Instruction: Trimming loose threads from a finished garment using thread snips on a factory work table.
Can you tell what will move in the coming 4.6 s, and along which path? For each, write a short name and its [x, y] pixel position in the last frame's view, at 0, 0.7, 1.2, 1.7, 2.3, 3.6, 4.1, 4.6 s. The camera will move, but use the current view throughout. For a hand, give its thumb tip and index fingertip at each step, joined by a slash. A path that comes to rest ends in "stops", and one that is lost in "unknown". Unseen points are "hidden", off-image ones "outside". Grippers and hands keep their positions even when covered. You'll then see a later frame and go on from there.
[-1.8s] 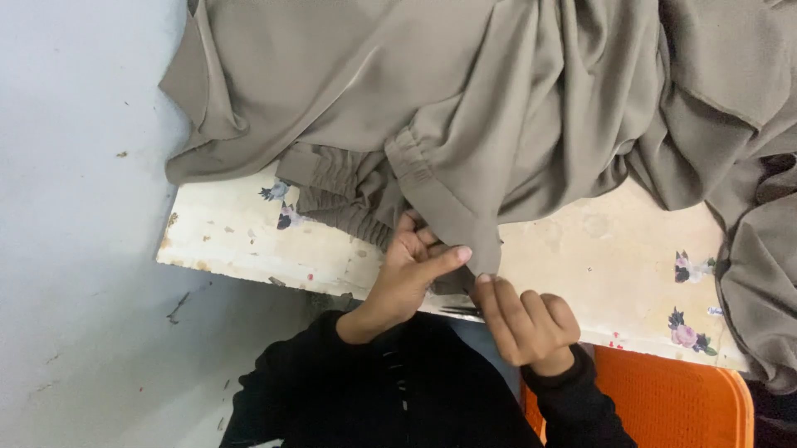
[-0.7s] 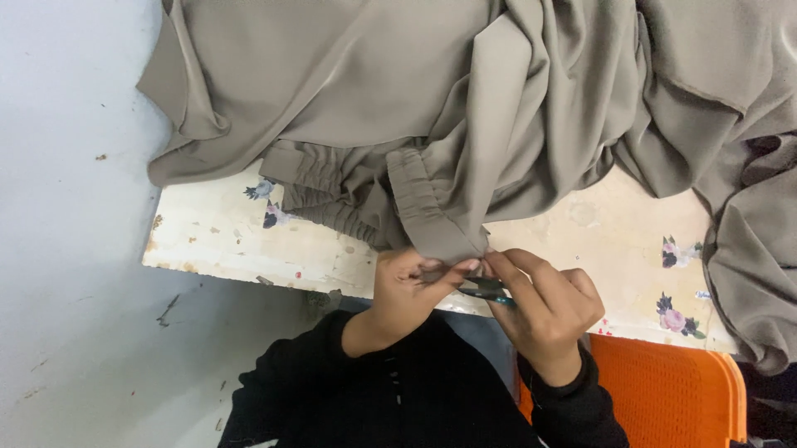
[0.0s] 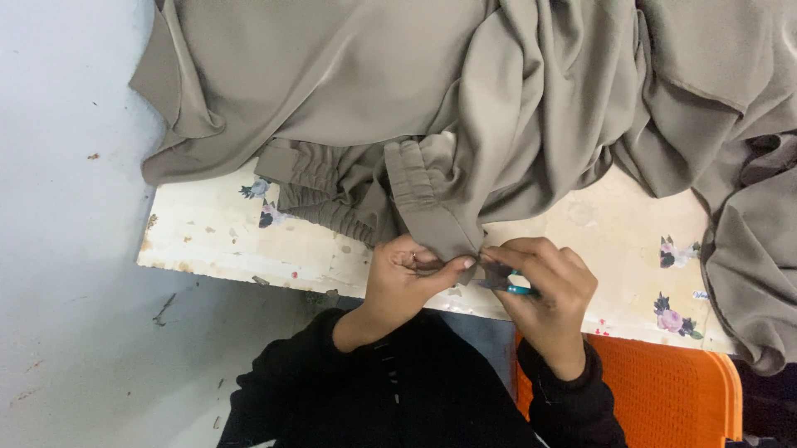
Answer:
teal thread snips: [511, 285] [511, 274] [520, 274] [508, 280] [509, 284] [539, 310] [509, 297] [521, 298]
left hand: [462, 268]/[447, 264] [456, 258]/[443, 241] [461, 257]/[446, 259] [456, 255]/[443, 236] [468, 270]/[454, 260] [434, 234]/[427, 237] [434, 245]/[428, 214] [480, 282]/[463, 273]
right hand: [481, 260]/[486, 253] [475, 253]/[476, 246] [485, 268]/[491, 265] [473, 242]/[471, 238] [480, 248]/[481, 246] [505, 329]/[509, 334] [471, 292]/[483, 257] [496, 256]/[497, 262]

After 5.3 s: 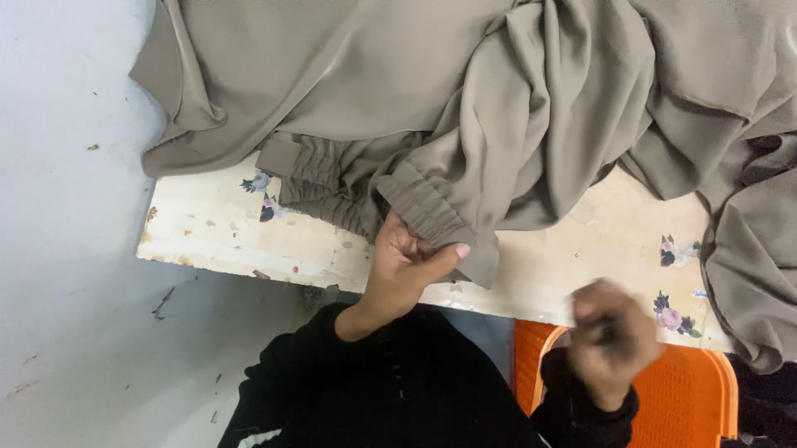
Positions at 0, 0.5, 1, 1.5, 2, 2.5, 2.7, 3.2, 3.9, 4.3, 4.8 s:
teal thread snips: [606, 332] [576, 287] [688, 252] [554, 295] [517, 293] [521, 288] [522, 285] [530, 381] [518, 314] [528, 321] [521, 326]
taupe garment with elastic cuffs: [476, 112] [485, 113] [482, 115] [482, 115] [486, 116] [481, 116] [477, 116] [478, 119] [475, 124] [475, 128] [477, 135]
left hand: [462, 249]/[443, 202] [484, 284]/[463, 239] [467, 278]/[445, 236] [473, 274]/[451, 222] [475, 277]/[452, 234] [476, 281]/[452, 235] [482, 281]/[459, 231] [485, 304]/[475, 249] [462, 284]/[461, 237] [462, 292]/[457, 244] [463, 297]/[459, 249]
right hand: [598, 306]/[578, 307] [536, 251]/[535, 261] [702, 238]/[700, 228] [532, 289]/[551, 273] [495, 283]/[510, 274] [500, 283]/[513, 271] [505, 277]/[517, 270] [489, 377]/[488, 370] [496, 310]/[515, 296] [506, 311]/[521, 302] [504, 319]/[514, 311]

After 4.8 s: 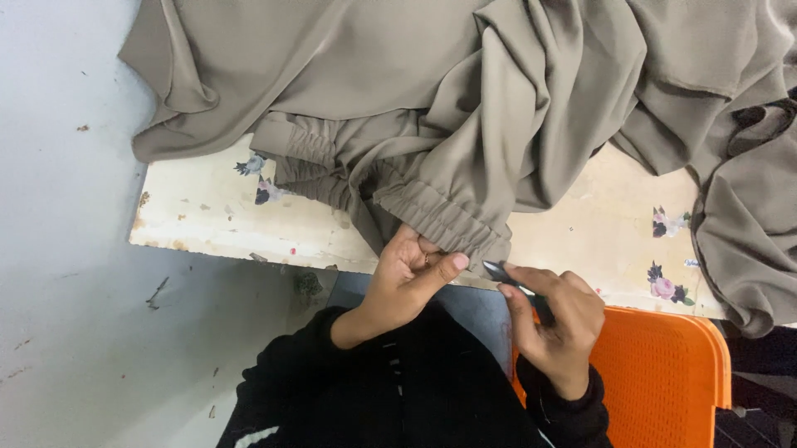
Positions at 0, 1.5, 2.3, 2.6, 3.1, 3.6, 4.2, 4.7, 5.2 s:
teal thread snips: [519, 287] [526, 229] [524, 243] [516, 246] [506, 251] [513, 253] [512, 250] [520, 243] [488, 264]
taupe garment with elastic cuffs: [470, 100] [485, 85] [483, 84] [476, 81] stops
left hand: [461, 262]/[455, 217] [486, 239]/[493, 234] [467, 221]/[484, 219] [459, 221]/[474, 221] [449, 212]/[465, 218] [448, 213]/[459, 214] [451, 217]/[465, 215] [449, 214]/[464, 213] [446, 233]/[480, 221]
right hand: [502, 281]/[512, 273] [489, 231]/[518, 202] [498, 239]/[505, 227] [486, 249]/[500, 231] [479, 258]/[489, 237] [489, 251]/[497, 240] [484, 250]/[498, 237] [500, 239]/[508, 229] [495, 228]/[495, 228]

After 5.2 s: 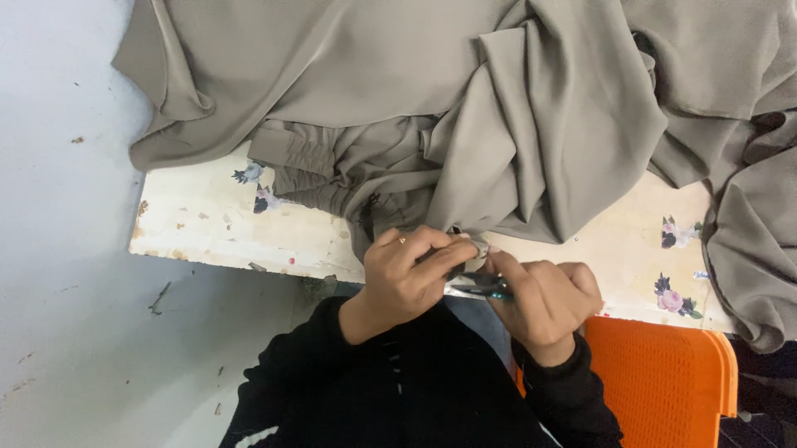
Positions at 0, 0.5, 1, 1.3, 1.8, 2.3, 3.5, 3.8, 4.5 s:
teal thread snips: [487, 290] [574, 256] [522, 267] [525, 265] [534, 255] [560, 285] [548, 313] [514, 286] [548, 271]
taupe garment with elastic cuffs: [471, 103] [468, 104] [469, 103] [470, 104] [470, 107] [468, 107] [451, 112] [454, 110] [459, 111]
left hand: [443, 257]/[479, 245] [446, 242]/[460, 237] [455, 242]/[466, 240] [454, 243]/[467, 240] [452, 240]/[466, 237] [438, 226]/[450, 218] [436, 220]/[447, 201] [445, 219]/[455, 208] [437, 212]/[455, 206]
right hand: [494, 252]/[494, 252] [536, 245]/[565, 223] [494, 260]/[506, 249] [500, 259]/[509, 252] [519, 251]/[523, 238] [533, 262]/[523, 265] [519, 331]/[542, 288] [489, 284]/[510, 266] [513, 272]/[557, 253]

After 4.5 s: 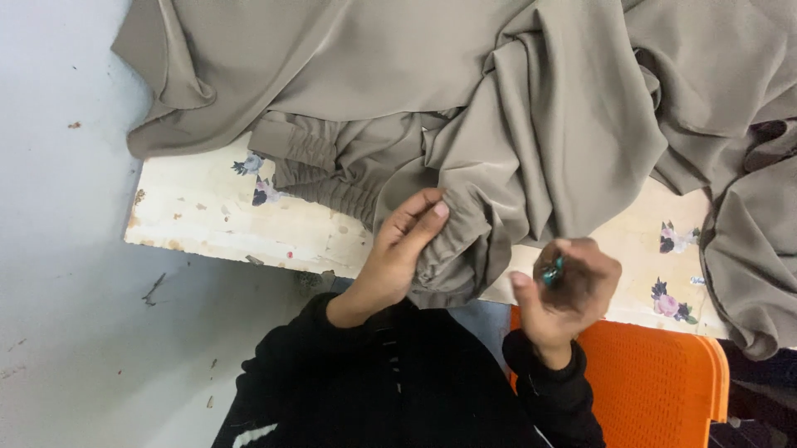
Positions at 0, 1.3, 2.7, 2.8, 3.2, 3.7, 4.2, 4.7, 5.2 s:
teal thread snips: [553, 270] [572, 266] [518, 321] [570, 338] [546, 304] [511, 274] [513, 271] [525, 271] [528, 268]
taupe garment with elastic cuffs: [471, 106] [491, 102] [482, 110] stops
left hand: [444, 207]/[462, 202] [467, 267]/[455, 229] [478, 284]/[471, 239] [473, 276]/[467, 238] [464, 268]/[459, 229] [465, 268]/[460, 229] [466, 268]/[461, 232] [457, 261]/[457, 222] [456, 255]/[455, 219]
right hand: [518, 270]/[562, 252] [532, 251]/[565, 232] [506, 291]/[505, 280] [540, 325]/[534, 310] [501, 294]/[549, 276] [505, 267]/[513, 260] [522, 261]/[511, 269] [505, 267]/[519, 255] [515, 263]/[527, 257]

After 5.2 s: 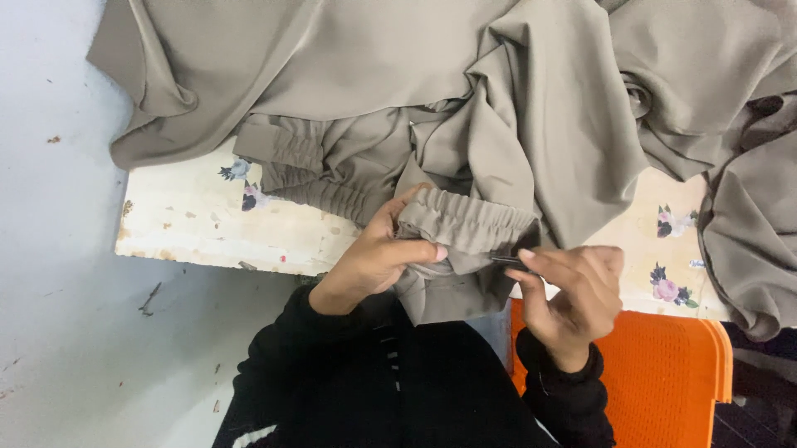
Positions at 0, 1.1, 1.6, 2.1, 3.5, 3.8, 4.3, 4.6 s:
teal thread snips: [521, 264] [508, 269] [534, 269] [633, 307] [500, 257] [488, 270] [499, 263] [499, 260]
left hand: [447, 254]/[445, 216] [456, 266]/[448, 222] [472, 295]/[465, 249] [489, 290]/[490, 221] [431, 235]/[431, 217] [434, 241]/[431, 212] [454, 278]/[458, 224] [435, 265]/[458, 224]
right hand: [507, 260]/[519, 252] [503, 260]/[514, 257] [502, 278]/[513, 242] [619, 273]/[628, 275] [480, 260]/[499, 244] [469, 273]/[490, 263] [477, 270]/[499, 248] [483, 266]/[497, 257]

